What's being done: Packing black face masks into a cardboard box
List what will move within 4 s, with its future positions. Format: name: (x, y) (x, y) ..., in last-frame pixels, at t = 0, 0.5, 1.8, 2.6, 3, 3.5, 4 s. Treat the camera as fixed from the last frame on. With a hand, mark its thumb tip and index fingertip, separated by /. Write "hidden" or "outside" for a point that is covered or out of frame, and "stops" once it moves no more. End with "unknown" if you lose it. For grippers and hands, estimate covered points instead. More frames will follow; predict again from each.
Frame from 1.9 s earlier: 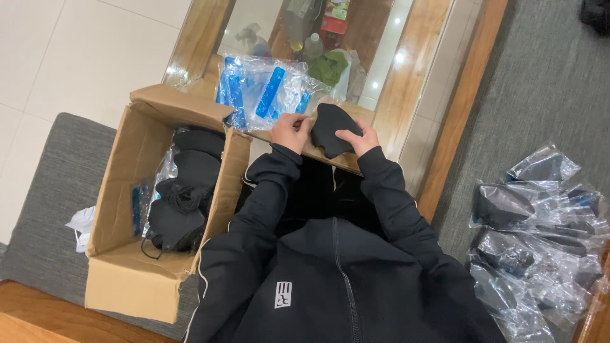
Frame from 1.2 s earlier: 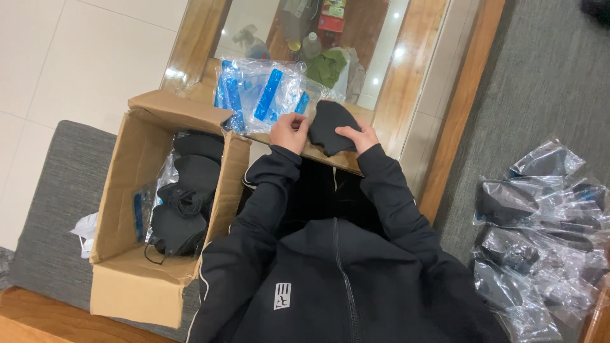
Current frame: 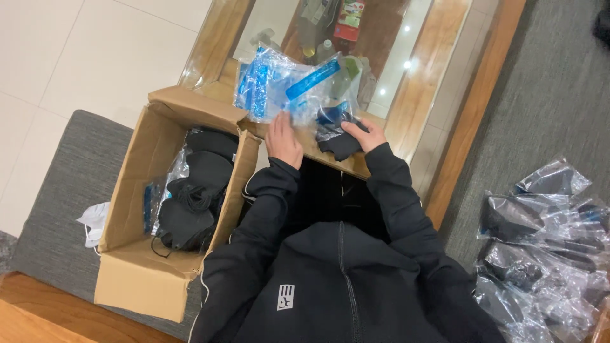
small stack of black face masks: (338, 131) (378, 143) (357, 165) (378, 156) (386, 160) (388, 159) (468, 176)
clear plastic bag with blue strip: (322, 93) (363, 102) (356, 167) (376, 153) (384, 156) (385, 153) (482, 174)
left hand: (288, 132)/(287, 112) (338, 134)/(305, 105) (352, 154)/(348, 139) (345, 159)/(331, 122) (369, 164)/(373, 141) (368, 159)/(364, 142) (356, 180)/(359, 176)
right hand: (332, 122)/(352, 116) (378, 133)/(387, 132) (368, 170)/(379, 140) (375, 171)/(396, 145) (385, 173)/(398, 148) (385, 170)/(401, 146) (466, 184)/(477, 182)

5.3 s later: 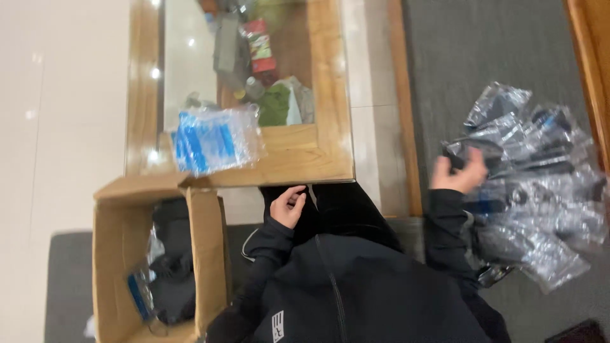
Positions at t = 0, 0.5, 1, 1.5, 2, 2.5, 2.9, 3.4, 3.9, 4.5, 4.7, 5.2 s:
thick bundle of black face masks: (175, 253) (175, 253) (175, 253) (180, 230) (172, 239) (72, 258) (256, 178) (298, 161) (297, 163) (286, 159) (282, 162) (277, 164)
left hand: (302, 194)/(303, 187) (220, 249)/(216, 237) (157, 280)/(143, 279) (180, 229)/(161, 234) (177, 229)/(150, 235) (71, 251)/(50, 260) (265, 176)/(249, 165) (299, 168)/(294, 146) (292, 170)/(288, 150) (295, 170)/(287, 158) (296, 171)/(285, 164) (295, 171)/(278, 164)
right hand: (442, 158)/(474, 148) (294, 190)/(286, 161) (293, 188)/(281, 161) (300, 186)/(284, 161) (302, 185)/(285, 162) (303, 188)/(287, 161) (296, 184)/(290, 146) (312, 168)/(308, 145) (307, 167)/(304, 150) (300, 163)/(308, 140) (299, 165)/(308, 137) (296, 169)/(293, 158)

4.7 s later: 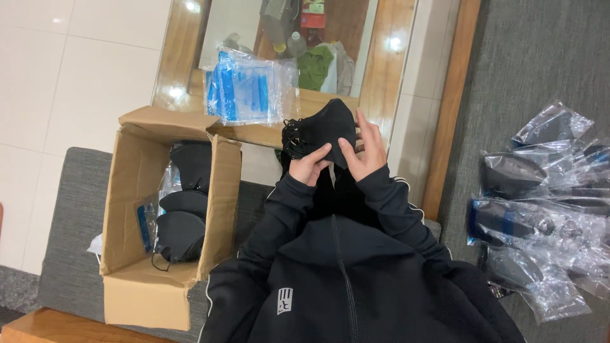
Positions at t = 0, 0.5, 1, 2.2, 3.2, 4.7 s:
thick bundle of black face masks: (323, 131) (317, 132) (312, 138) (313, 135) (312, 138) (307, 142)
black face mask: hidden hidden (332, 125) (365, 119) (374, 112) (374, 112)
left hand: (335, 145)/(322, 134) (332, 145)/(313, 132) (337, 155)/(325, 143) (324, 150)/(316, 141) (327, 147)/(327, 133) (321, 150)/(318, 138)
right hand: (342, 139)/(360, 111) (339, 143)/(339, 130) (340, 140)/(341, 137) (362, 129)/(386, 110) (329, 147)/(343, 119) (344, 143)/(344, 137)

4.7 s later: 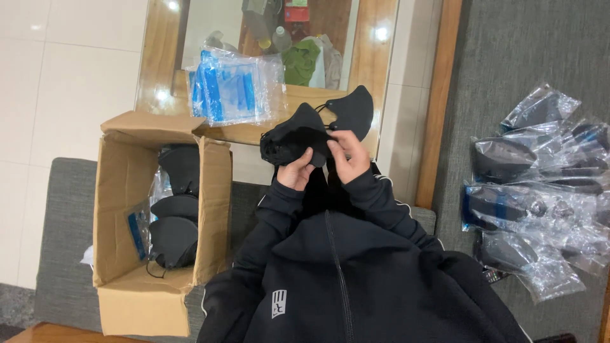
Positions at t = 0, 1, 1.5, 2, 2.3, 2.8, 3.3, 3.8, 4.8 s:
black face mask: (311, 125) (339, 104) (354, 112) (355, 108) (355, 108) (355, 108) (355, 108) (355, 108) hidden
black face mask: hidden hidden hidden hidden hidden hidden hidden (311, 123) (354, 107)
left hand: (309, 147)/(306, 135) (304, 151)/(290, 143) (301, 147)/(289, 139) (306, 148)/(297, 139) (307, 148)/(301, 140) (311, 145)/(306, 132) (314, 144)/(306, 135) (311, 147)/(298, 136) (306, 151)/(300, 147)
right hand: (331, 139)/(331, 133) (354, 119)/(359, 118) (365, 123)/(380, 118) (356, 128)/(366, 115) (356, 127)/(367, 112) (322, 145)/(332, 119) (325, 141)/(329, 113) (319, 153)/(312, 139) (369, 123)/(374, 118)

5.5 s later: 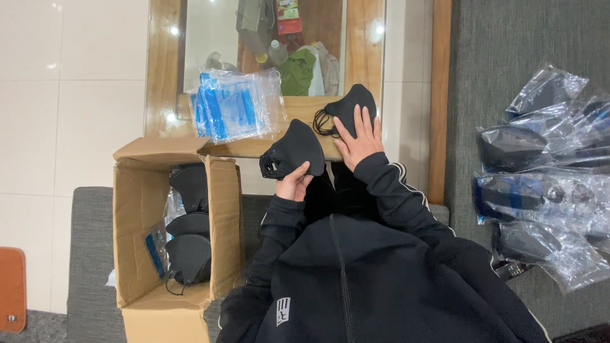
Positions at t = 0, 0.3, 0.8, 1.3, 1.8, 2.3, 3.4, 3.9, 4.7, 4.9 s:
thick bundle of black face masks: (295, 152) (299, 155) (304, 159) (306, 165) (305, 183) (305, 178) (305, 169) (306, 170) (310, 176) (314, 179)
black face mask: hidden hidden hidden hidden hidden (323, 179) (358, 131) (353, 131) (362, 151) (362, 151)
left hand: (310, 160)/(303, 156) (307, 155)/(309, 158) (320, 170)/(311, 158) (320, 177)/(306, 162) (327, 187)/(309, 172) (325, 181)/(309, 166) (317, 177)/(307, 163) (319, 180)/(306, 165) (325, 179)/(311, 166) (329, 181)/(314, 169)
right hand: (335, 139)/(334, 117) (335, 141)/(334, 118) (337, 141)/(340, 115) (345, 169)/(337, 153) (336, 189)/(333, 169) (337, 187)/(334, 180) (364, 136)/(375, 116) (360, 138)/(367, 122) (331, 177)/(337, 148) (331, 170)/(333, 146)

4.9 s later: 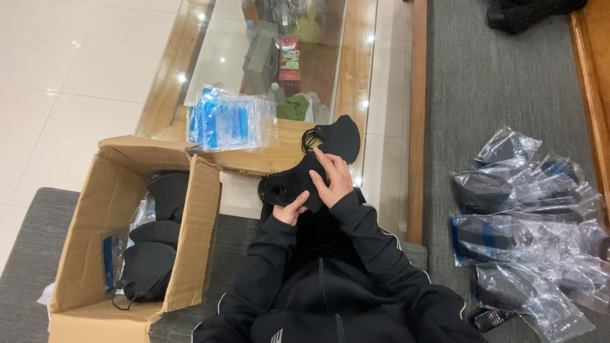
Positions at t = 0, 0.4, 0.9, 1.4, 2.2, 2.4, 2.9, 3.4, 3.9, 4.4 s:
black face mask: hidden hidden (299, 168) (320, 148) (338, 136) stops
right hand: (311, 172)/(315, 148) (310, 169)/(307, 166) (306, 185)/(305, 179) (335, 157)/(337, 156) (334, 150)/(343, 130) (321, 159)/(321, 141) (318, 161)/(320, 140) (308, 181)/(309, 152) (310, 174)/(309, 152) (307, 176)/(308, 170)

